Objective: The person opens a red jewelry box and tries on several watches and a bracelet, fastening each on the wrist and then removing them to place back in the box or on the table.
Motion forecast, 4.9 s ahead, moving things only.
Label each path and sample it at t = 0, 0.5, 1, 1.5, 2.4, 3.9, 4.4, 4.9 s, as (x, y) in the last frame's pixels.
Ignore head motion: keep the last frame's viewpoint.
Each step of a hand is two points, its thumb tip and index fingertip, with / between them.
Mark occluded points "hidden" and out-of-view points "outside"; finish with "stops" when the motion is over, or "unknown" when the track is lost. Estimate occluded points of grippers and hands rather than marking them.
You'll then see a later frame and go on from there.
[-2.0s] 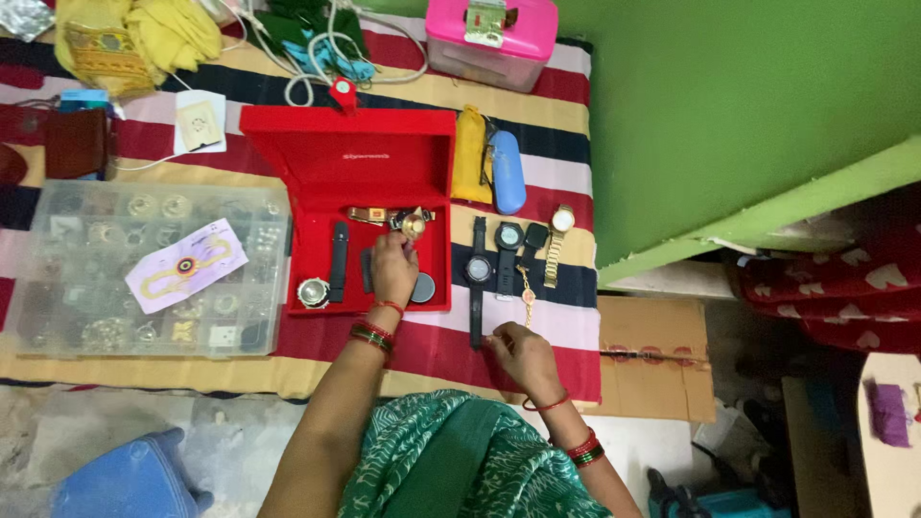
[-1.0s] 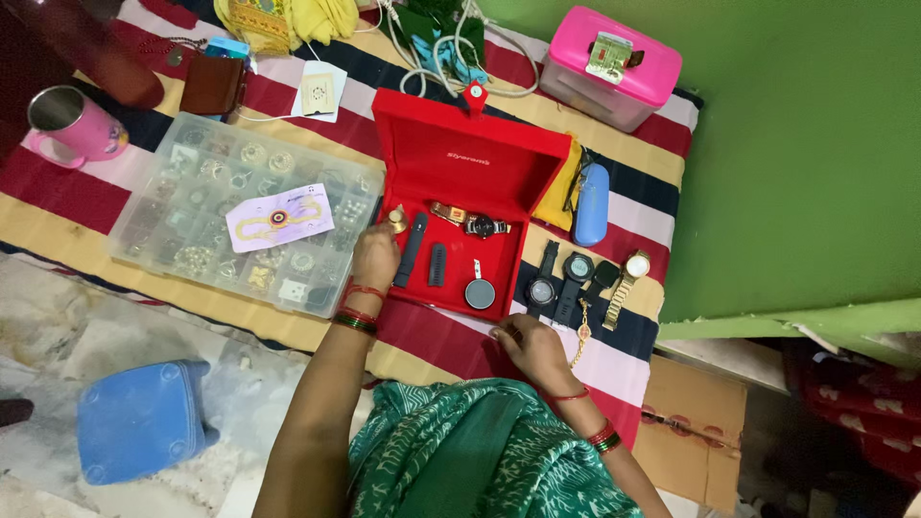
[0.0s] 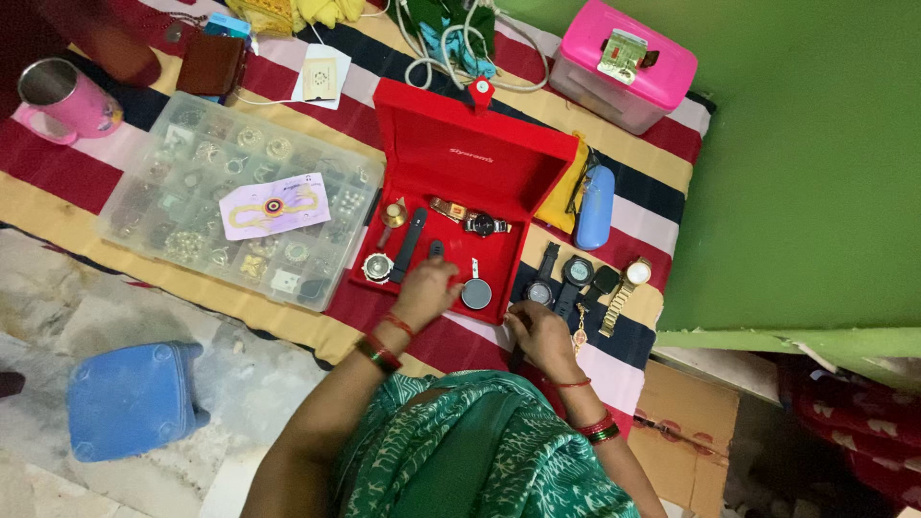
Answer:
round black disc: (476, 294) (479, 290) (452, 263) (397, 232) (402, 240) (627, 202) stops
silver metal-link watch with black dial: (484, 224) (484, 224) (484, 224) (484, 224) (484, 224) (482, 228) (488, 240) (491, 248)
left hand: (461, 289)/(454, 271) (487, 306)/(472, 269) (439, 239)/(473, 263) (373, 214)/(412, 221) (378, 222)/(422, 233) (478, 239)/(470, 217) (482, 252)/(480, 236) (482, 234)/(490, 242)
right hand: (506, 316)/(511, 313) (512, 320)/(518, 316) (517, 321)/(521, 317) (492, 306)/(487, 292) (491, 296)/(493, 279) (619, 208)/(630, 193) (534, 261)/(536, 253) (508, 280)/(524, 256)

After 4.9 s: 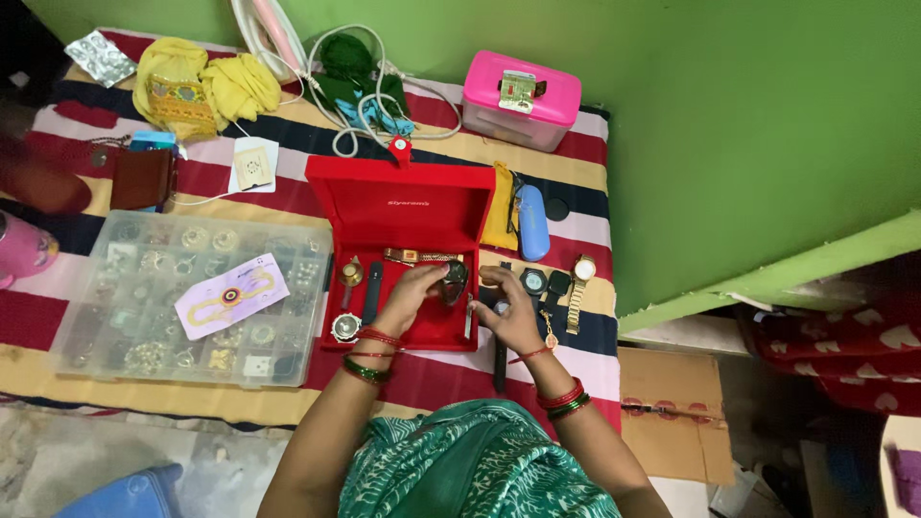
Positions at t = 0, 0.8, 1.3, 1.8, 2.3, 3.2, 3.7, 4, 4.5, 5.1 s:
silver metal-link watch with black dial: (453, 279) (472, 283) (478, 290) (466, 292) (465, 309) (471, 307) (471, 300) (470, 298) (466, 314) (460, 300)
left hand: (442, 269)/(451, 275) (445, 274)/(457, 271) (445, 276)/(479, 266) (444, 271)/(467, 252) (458, 293)/(468, 298) (458, 312)/(459, 303) (458, 328)/(465, 318) (468, 323)/(457, 304) (461, 321)/(468, 315) (468, 331)/(468, 316)
right hand: (474, 303)/(483, 278) (492, 306)/(480, 300) (480, 310)/(470, 303) (475, 306)/(481, 280) (486, 303)/(481, 297) (479, 329)/(495, 299) (489, 317)/(497, 315) (478, 321)/(487, 309) (483, 330)/(494, 312) (487, 325)/(486, 307)

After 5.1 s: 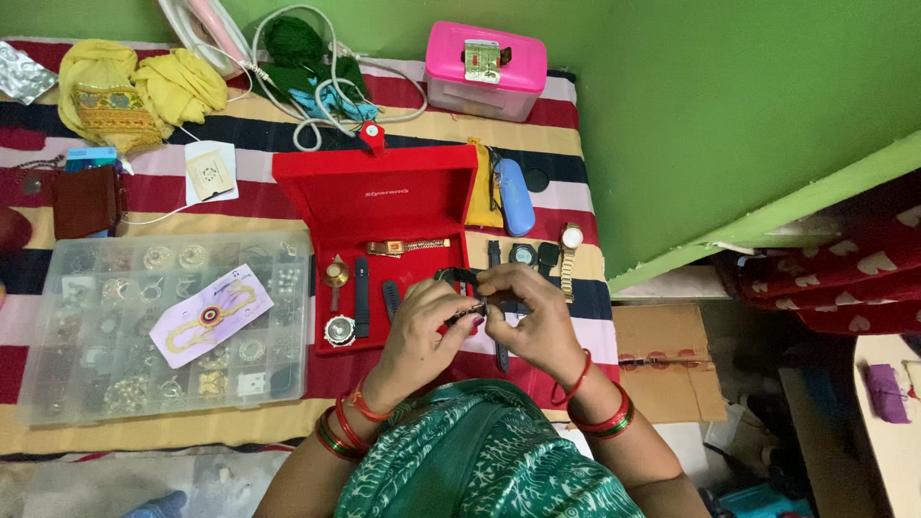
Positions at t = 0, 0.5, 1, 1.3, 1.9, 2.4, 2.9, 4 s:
silver metal-link watch with black dial: (463, 289) (467, 310) (465, 328) (469, 319) (480, 315) (479, 316) (478, 321) (452, 294)
left hand: (475, 318)/(473, 304) (459, 313)/(470, 301) (458, 311)/(463, 293) (460, 315)/(467, 287) (475, 334)/(472, 297) (473, 327)/(468, 299) (471, 338)/(476, 333) (479, 336)/(477, 318)
right hand: (492, 310)/(489, 292) (491, 315)/(488, 286) (492, 309)/(489, 293) (493, 318)/(491, 293) (492, 332)/(491, 298) (494, 331)/(501, 304) (502, 322)/(505, 302) (497, 318)/(496, 296)

